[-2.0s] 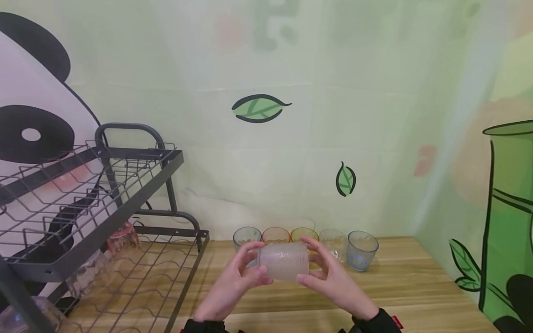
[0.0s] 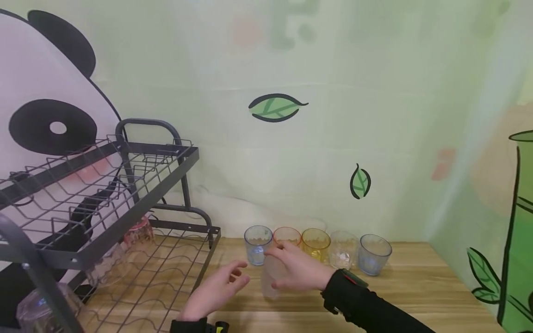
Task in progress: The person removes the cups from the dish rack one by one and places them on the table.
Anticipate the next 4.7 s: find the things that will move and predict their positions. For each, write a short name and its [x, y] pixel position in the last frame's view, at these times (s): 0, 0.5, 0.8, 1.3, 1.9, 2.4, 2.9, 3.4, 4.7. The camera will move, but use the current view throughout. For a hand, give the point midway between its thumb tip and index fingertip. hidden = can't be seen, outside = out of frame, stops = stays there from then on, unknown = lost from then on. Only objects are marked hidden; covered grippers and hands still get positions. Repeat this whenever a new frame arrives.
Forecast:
frosted textured glass: [273, 276] [257, 268] [253, 270] [252, 269] [252, 268] [253, 268] [257, 273] stops
right hand: [265, 261] [250, 253] [247, 253] [244, 251] [243, 252] [246, 249] [260, 261] [274, 282] [282, 311]

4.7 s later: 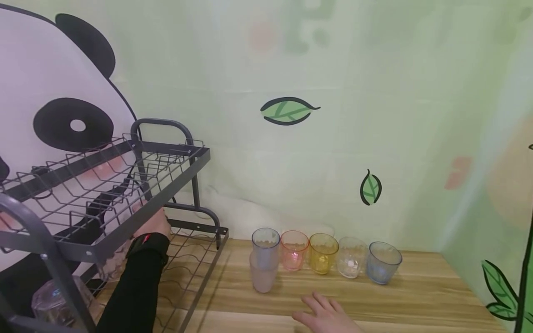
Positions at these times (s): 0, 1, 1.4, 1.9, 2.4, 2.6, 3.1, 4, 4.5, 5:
small pink glass: hidden hidden [177, 229] [212, 228] [248, 246] [253, 249] [266, 257] [277, 260] [294, 264] [295, 270]
right hand: [287, 315] [292, 316] [287, 301] [289, 280] [287, 267] [288, 258] [279, 243] [282, 244] [288, 249] [287, 254]

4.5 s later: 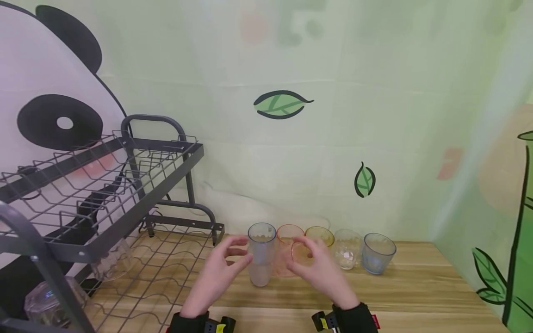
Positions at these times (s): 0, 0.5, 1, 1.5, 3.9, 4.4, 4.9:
small pink glass: [290, 258] [291, 264] [291, 266] [288, 267] stops
right hand: [284, 244] [283, 248] [279, 248] [275, 250] [281, 240] [270, 244] [273, 243]

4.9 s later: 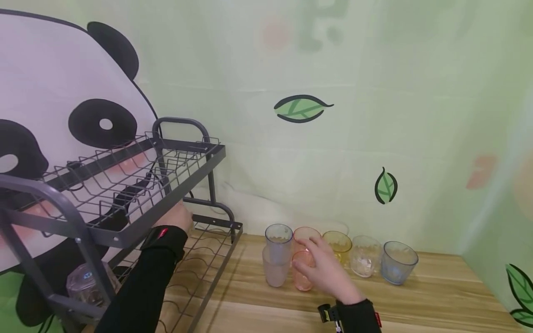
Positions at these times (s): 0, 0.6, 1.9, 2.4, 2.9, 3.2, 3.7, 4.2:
clear drinking glass: hidden [240, 210] [291, 243] [295, 247] [302, 250] [320, 249] [346, 259] [335, 266]
left hand: [192, 202] [248, 198] [279, 220] [278, 225] [282, 238] [281, 248] [274, 247] [274, 246]
right hand: [289, 243] [294, 242] [302, 223] [302, 223] [303, 228] [319, 228] [336, 239] [322, 250]

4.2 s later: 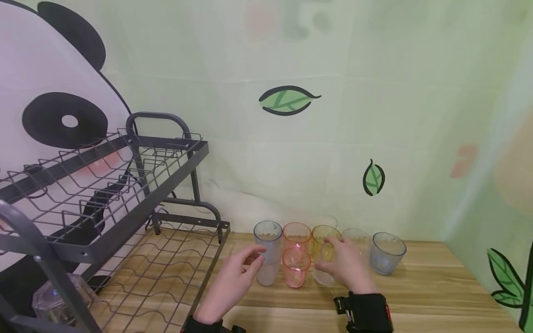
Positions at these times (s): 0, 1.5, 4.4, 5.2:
clear drinking glass: [327, 264] [323, 268] [326, 275] [326, 275]
right hand: [312, 245] [306, 248] [314, 234] [316, 234]

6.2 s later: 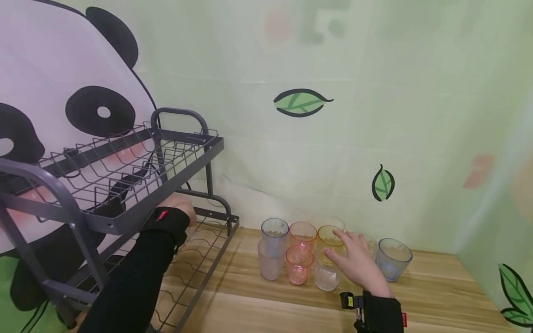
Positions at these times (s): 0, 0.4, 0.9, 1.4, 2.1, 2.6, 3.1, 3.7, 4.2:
large clear faceted tumbler: hidden [226, 229] [275, 239] [300, 245] [297, 249] [309, 248] [377, 257] [383, 275] [367, 275]
right hand: [321, 234] [321, 231] [321, 220] [315, 215] [307, 226] [318, 227] [379, 234] [375, 251] [355, 251]

